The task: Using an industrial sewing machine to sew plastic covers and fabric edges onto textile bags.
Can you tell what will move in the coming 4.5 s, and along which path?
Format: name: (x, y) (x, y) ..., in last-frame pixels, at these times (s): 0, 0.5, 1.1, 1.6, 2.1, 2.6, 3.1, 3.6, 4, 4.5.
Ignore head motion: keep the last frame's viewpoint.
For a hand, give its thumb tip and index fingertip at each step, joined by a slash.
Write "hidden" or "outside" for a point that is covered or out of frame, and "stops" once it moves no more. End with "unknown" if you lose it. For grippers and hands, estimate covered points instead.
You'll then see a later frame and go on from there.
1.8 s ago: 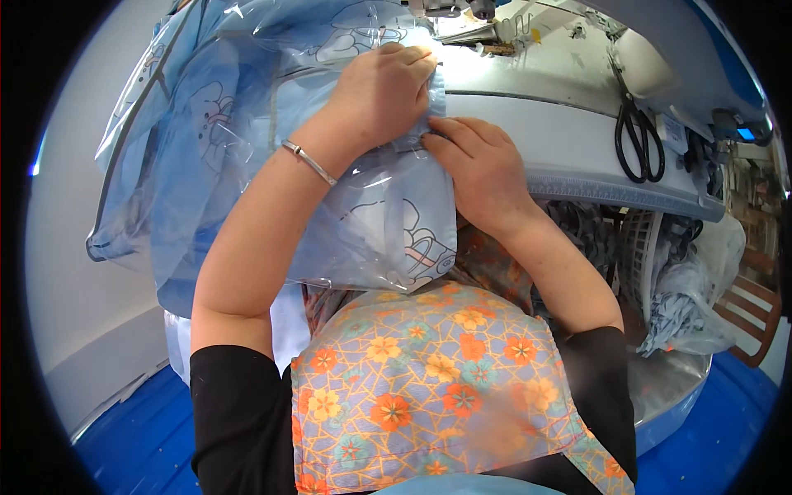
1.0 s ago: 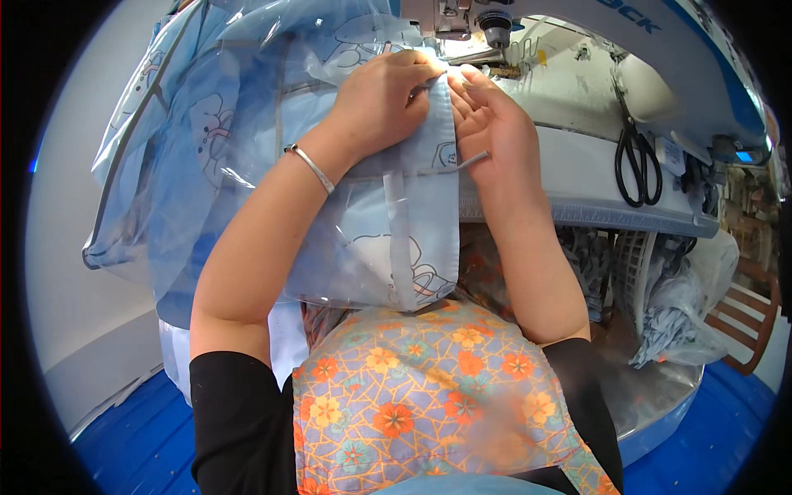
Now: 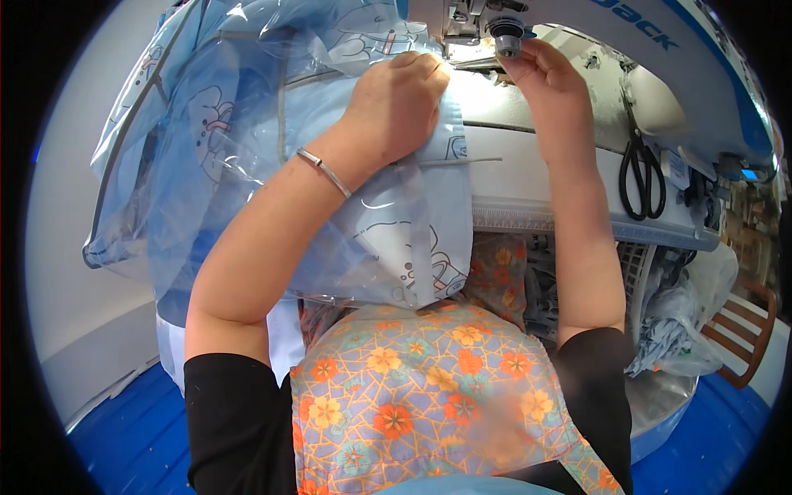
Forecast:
light blue cartoon-print fabric cover: (282, 139) (284, 131) (282, 142) (283, 137) (269, 126) (286, 137) (256, 156) (262, 174) (275, 184) (275, 184)
clear plastic sheet: (346, 229) (347, 222) (352, 243) (353, 241) (347, 214) (319, 138) (273, 139) (290, 59) (275, 295) (298, 258)
left hand: (432, 94)/(441, 82) (433, 90)/(439, 82) (419, 151)/(423, 137) (431, 128)/(441, 116) (414, 120)/(422, 95) (294, 82)/(286, 53) (253, 205)/(243, 173) (173, 13)/(182, 14) (236, 102)/(226, 94) (399, 116)/(382, 111)
right hand: (508, 59)/(506, 45) (525, 49)/(529, 34) (475, 218)/(442, 186) (441, 204)/(424, 174) (450, 162)/(428, 129) (400, 147)/(382, 110) (399, 258)/(358, 220) (389, 157)/(384, 77) (327, 391)/(316, 389) (426, 202)/(415, 176)

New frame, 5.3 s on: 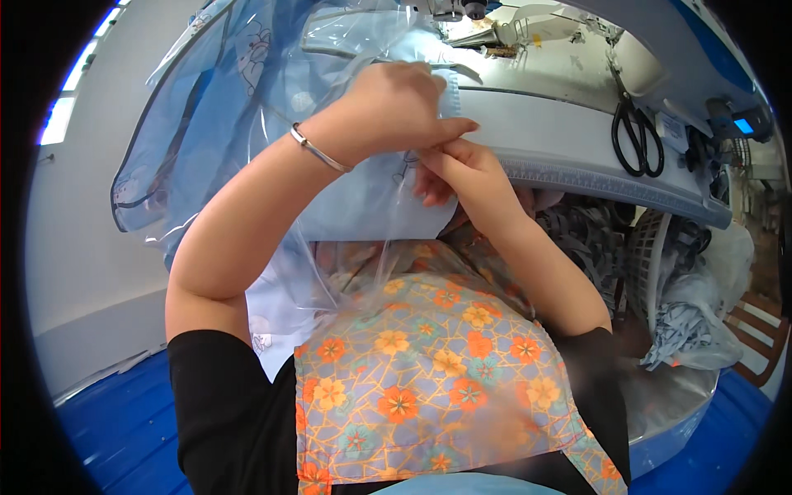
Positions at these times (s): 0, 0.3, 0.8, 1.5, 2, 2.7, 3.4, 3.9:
light blue cartoon-print fabric cover: (272, 118) (277, 118) (275, 111) (276, 99) (279, 93) (278, 87) (279, 99) (262, 100)
clear plastic sheet: (334, 198) (341, 201) (345, 206) (343, 193) (346, 189) (345, 173) (303, 124) (297, 98)
left hand: (439, 114)/(425, 103) (440, 118)/(437, 106) (436, 112)/(432, 102) (430, 97)/(426, 95) (432, 97)/(433, 91) (433, 81)/(425, 79) (430, 122)/(439, 86) (435, 85)/(432, 69)
right hand: (429, 159)/(412, 172) (453, 187)/(430, 159) (439, 170)/(425, 160) (439, 154)/(418, 133) (443, 146)/(423, 123) (442, 132)/(423, 109) (433, 193)/(412, 180) (431, 149)/(413, 130)

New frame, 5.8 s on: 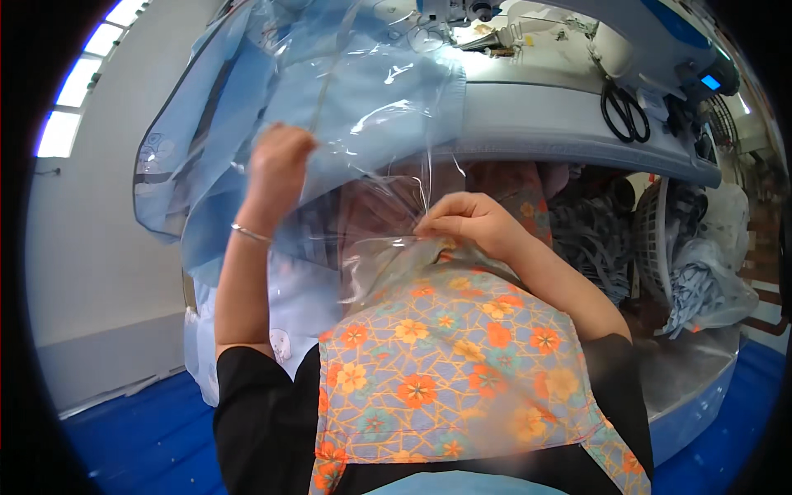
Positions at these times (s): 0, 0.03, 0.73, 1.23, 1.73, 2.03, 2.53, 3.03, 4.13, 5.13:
light blue cartoon-print fabric cover: (303, 111) (303, 111) (317, 122) (319, 181) (305, 121) (309, 117) (316, 118) (324, 111) (334, 97) (324, 98)
clear plastic sheet: (359, 155) (356, 151) (344, 149) (354, 190) (368, 184) (374, 182) (378, 172) (353, 107) (364, 78) (369, 75)
grey fabric strap: hidden hidden hidden hidden hidden hidden hidden hidden (689, 202) (455, 64)
left hand: (307, 146)/(306, 144) (297, 139)/(297, 137) (261, 56)/(261, 61) (404, 126)/(407, 97) (436, 102)/(459, 77) (438, 96)/(459, 61) (445, 105)/(459, 76) (457, 104)/(459, 75) (431, 117)/(439, 108) (450, 105)/(455, 102)
right hand: (442, 218)/(429, 217) (444, 223)/(430, 221) (370, 240)/(359, 224) (408, 201)/(407, 203) (426, 207)/(418, 206) (431, 206)/(407, 193) (447, 192)/(443, 180) (462, 180)/(447, 163) (684, 209)/(685, 203) (394, 162)/(378, 155)

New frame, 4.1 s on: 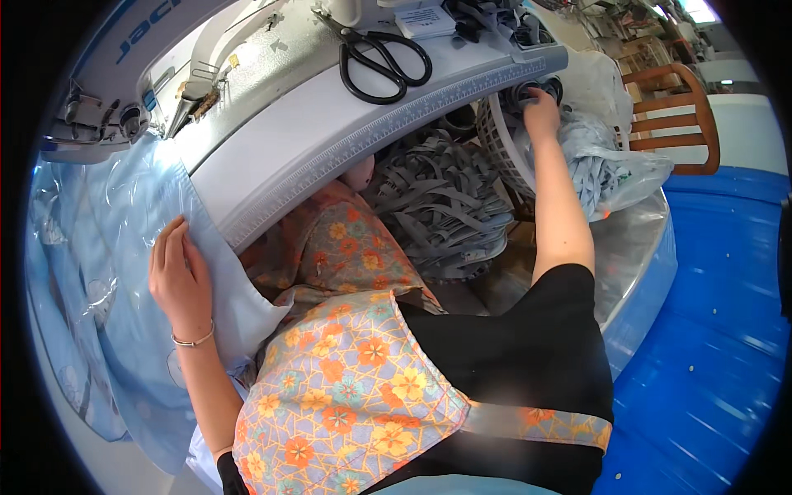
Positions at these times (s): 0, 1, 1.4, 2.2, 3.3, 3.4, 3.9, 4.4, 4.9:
light blue cartoon-print fabric cover: (118, 278) (111, 293) (117, 326) (121, 304) (127, 305) (123, 303) (120, 307) (123, 336) (133, 336)
clear plastic sheet: (118, 254) (114, 259) (113, 283) (116, 265) (121, 274) (118, 271) (115, 274) (119, 307) (132, 305)
grey fabric strap: (532, 97) (163, 186) (134, 210) hidden (137, 295) (132, 291) (81, 261) stops
left hand: (183, 241)/(183, 224) (179, 230)/(182, 220) (166, 236)/(163, 227) (176, 177)/(178, 159) (185, 182)/(180, 158) (181, 178)/(177, 156) (186, 217)/(185, 208) (182, 296)/(183, 289) (218, 307)/(216, 295)
right hand: (532, 99)/(530, 92) (188, 304)/(175, 307) (200, 210)/(170, 184) (165, 260)/(157, 242) (254, 244)/(218, 245) (245, 243)/(214, 245) (234, 226)/(204, 229) (232, 223)/(202, 232) (239, 257)/(224, 248)

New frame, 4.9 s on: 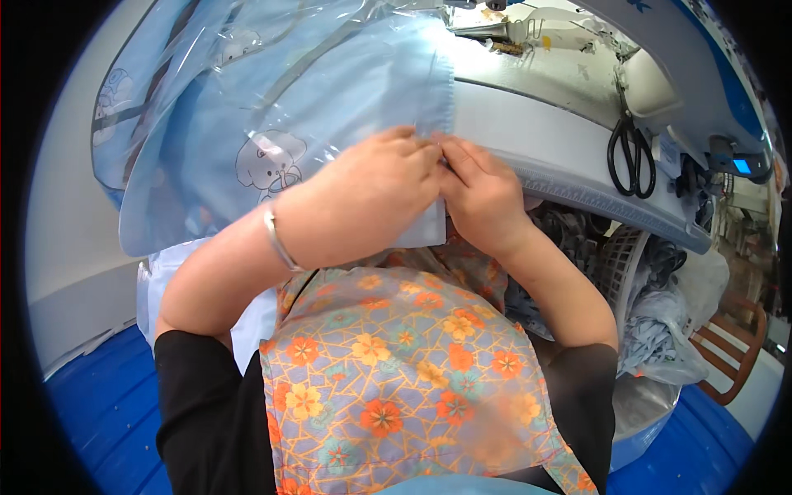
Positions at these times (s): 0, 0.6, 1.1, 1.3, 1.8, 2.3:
light blue cartoon-print fabric cover: (266, 124) (254, 110) (247, 90) (252, 84) stops
clear plastic sheet: (316, 99) (294, 84) (290, 60) (296, 56) stops
left hand: (402, 192)/(412, 182) (414, 153)/(425, 139) (394, 109)/(414, 93) (416, 114)/(435, 93) (403, 102)/(423, 92) (410, 111)/(432, 100)
right hand: (438, 174)/(433, 154) (427, 159)/(422, 127) (432, 125)/(422, 103) (435, 143)/(425, 119) (444, 144)/(421, 118) (453, 147)/(430, 127)

